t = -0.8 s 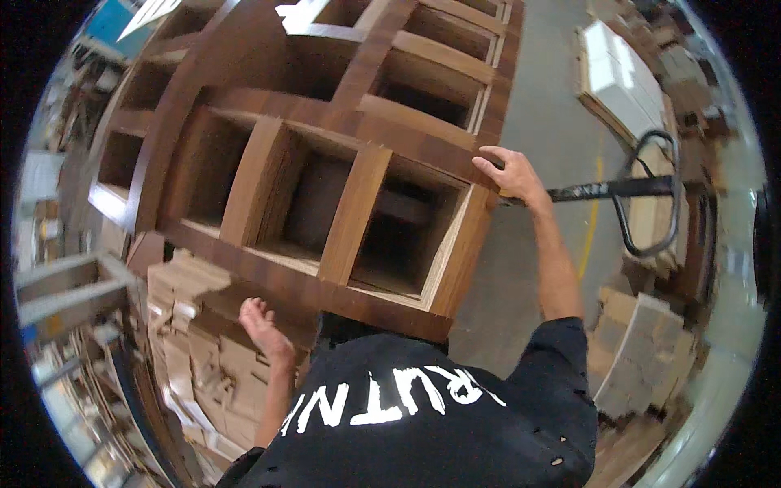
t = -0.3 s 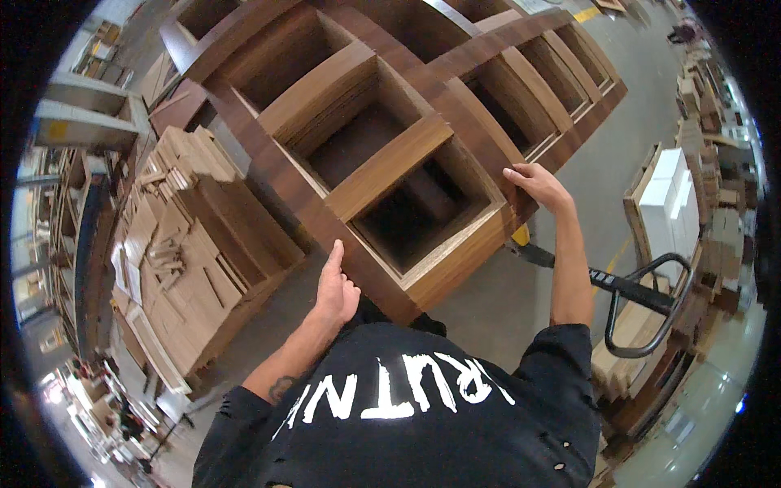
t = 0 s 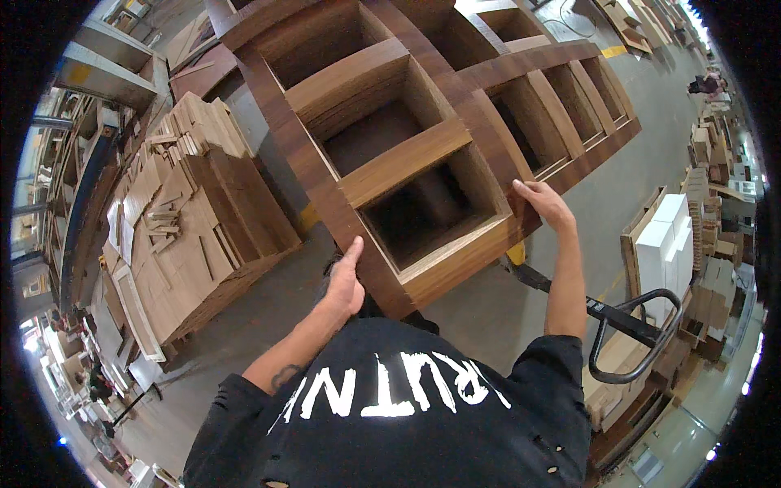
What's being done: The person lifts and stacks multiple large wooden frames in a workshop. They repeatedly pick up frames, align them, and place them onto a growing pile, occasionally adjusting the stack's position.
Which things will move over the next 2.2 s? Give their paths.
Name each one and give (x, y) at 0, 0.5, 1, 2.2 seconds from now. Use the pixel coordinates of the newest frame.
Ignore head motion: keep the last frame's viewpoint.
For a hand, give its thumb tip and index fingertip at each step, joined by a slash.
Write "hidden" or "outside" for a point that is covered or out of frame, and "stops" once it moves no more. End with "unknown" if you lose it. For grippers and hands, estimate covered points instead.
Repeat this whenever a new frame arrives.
dark wooden frame with three openings: (373, 138) (375, 139) (375, 131) (382, 107)
left hand: (355, 241)/(364, 240) (363, 241)/(373, 241) (333, 201)/(352, 206) (281, 68)/(282, 98)
right hand: (515, 185)/(517, 195) (556, 184)/(550, 188) (525, 254)/(506, 240) (398, 45)/(407, 47)

